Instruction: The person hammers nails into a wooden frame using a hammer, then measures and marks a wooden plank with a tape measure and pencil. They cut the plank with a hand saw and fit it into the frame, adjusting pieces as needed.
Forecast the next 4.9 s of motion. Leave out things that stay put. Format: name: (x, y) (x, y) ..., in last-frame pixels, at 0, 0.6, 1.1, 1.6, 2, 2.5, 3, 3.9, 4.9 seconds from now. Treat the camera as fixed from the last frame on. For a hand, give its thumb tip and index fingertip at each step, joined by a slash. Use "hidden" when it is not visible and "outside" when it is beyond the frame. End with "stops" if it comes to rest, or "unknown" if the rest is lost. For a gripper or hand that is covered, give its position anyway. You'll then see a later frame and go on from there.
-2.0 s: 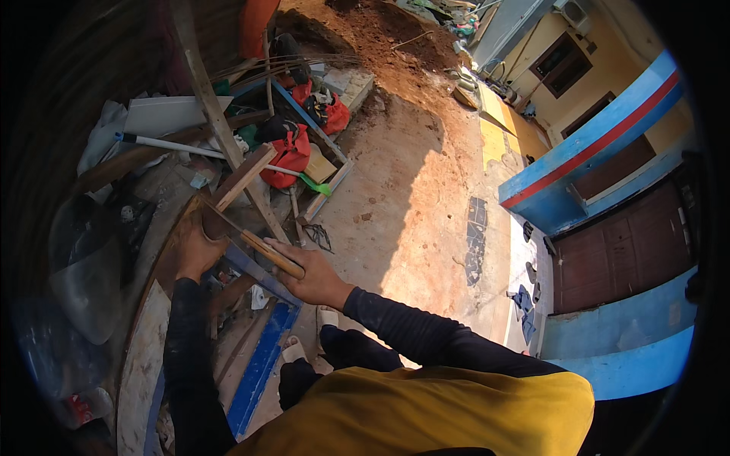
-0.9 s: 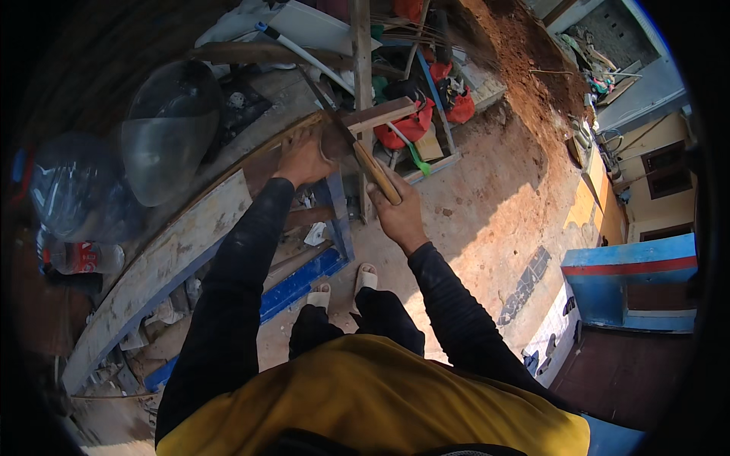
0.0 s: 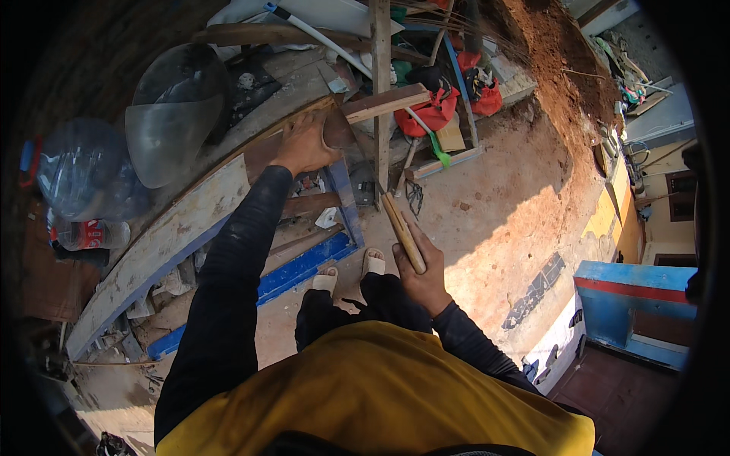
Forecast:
hand saw with wooden handle: (380, 192) (361, 141) (437, 192) (370, 102) (290, 116) hidden hidden hidden hidden
wide reddish-brown wooden board: (279, 146) (282, 146) (293, 143) (264, 321) (272, 372) (236, 413) outside (172, 455) (132, 431)
left hand: (339, 156)/(322, 110) (338, 158)/(323, 111) (313, 167)/(301, 114) (208, 322)/(229, 267) (224, 406)/(217, 348) (206, 439)/(192, 400) outside outside/(157, 449) (136, 444)/(145, 435)
right hand: (395, 249)/(404, 214) (377, 193)/(387, 167) (468, 235)/(463, 230) (405, 129)/(406, 107) (282, 173)/(269, 144) (236, 370)/(231, 355) (221, 446)/(220, 439) (141, 420)/(133, 409) (130, 428)/(129, 421)

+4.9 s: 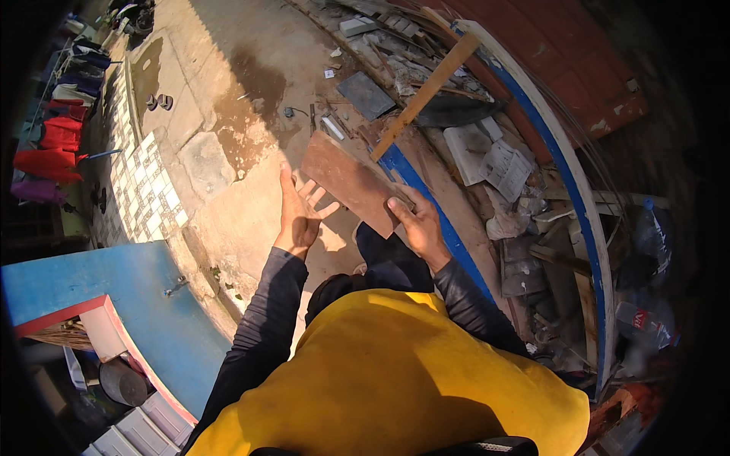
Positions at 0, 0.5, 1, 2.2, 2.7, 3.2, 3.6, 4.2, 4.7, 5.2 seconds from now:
wide reddish-brown wooden board: (351, 185) (362, 122) (337, 105) (399, 155) (410, 154) (384, 145) (381, 141) stops
left hand: (287, 170)/(298, 178) (347, 136)/(354, 138) (325, 87)/(326, 97) (279, 144)/(266, 152) (370, 121)/(368, 120) (374, 131)/(372, 133) (371, 127)/(369, 129) (372, 127)/(367, 130) (369, 128)/(367, 129) (364, 122)/(363, 124)
right hand: (390, 204)/(390, 189) (381, 149)/(375, 151) (400, 112)/(398, 121) (431, 165)/(429, 170) (417, 169)/(419, 170) (394, 159)/(397, 173) (390, 157)/(394, 170) (391, 158)/(393, 170) (393, 157)/(394, 169) (398, 140)/(399, 148)

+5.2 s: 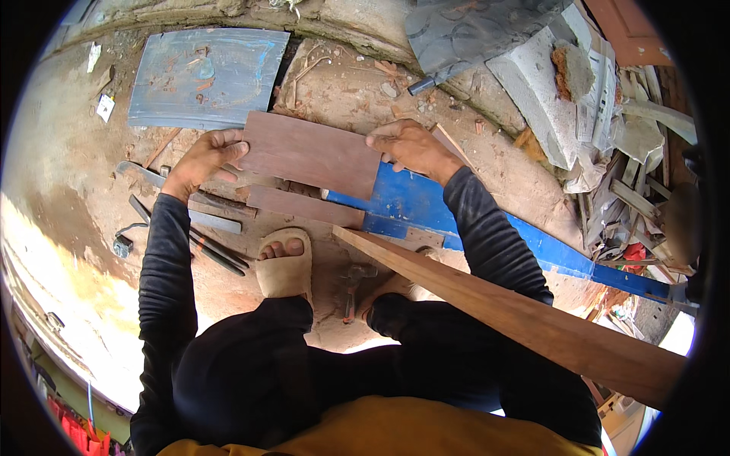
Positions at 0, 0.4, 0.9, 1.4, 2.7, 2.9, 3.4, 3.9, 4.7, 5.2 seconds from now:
wide reddish-brown wooden board: (310, 154) (293, 140) (303, 107) (336, 149) (322, 168) (324, 168) (323, 168) (325, 168) (330, 159) (323, 157)
left hand: (247, 146)/(248, 140) (227, 114)/(230, 110) (276, 123)/(278, 96) (298, 99)/(298, 97) (265, 162)/(267, 170) (268, 164)/(269, 171) (263, 154)/(268, 161) (279, 126)/(287, 124) (175, 198)/(157, 190) (165, 189)/(153, 183)
right hand: (368, 137)/(375, 142) (348, 136)/(352, 130) (348, 119)/(354, 113) (401, 157)/(401, 155) (387, 173)/(391, 165) (388, 174)/(394, 165) (387, 175)/(393, 163) (385, 178)/(393, 163) (386, 178)/(395, 150) (419, 140)/(417, 132)

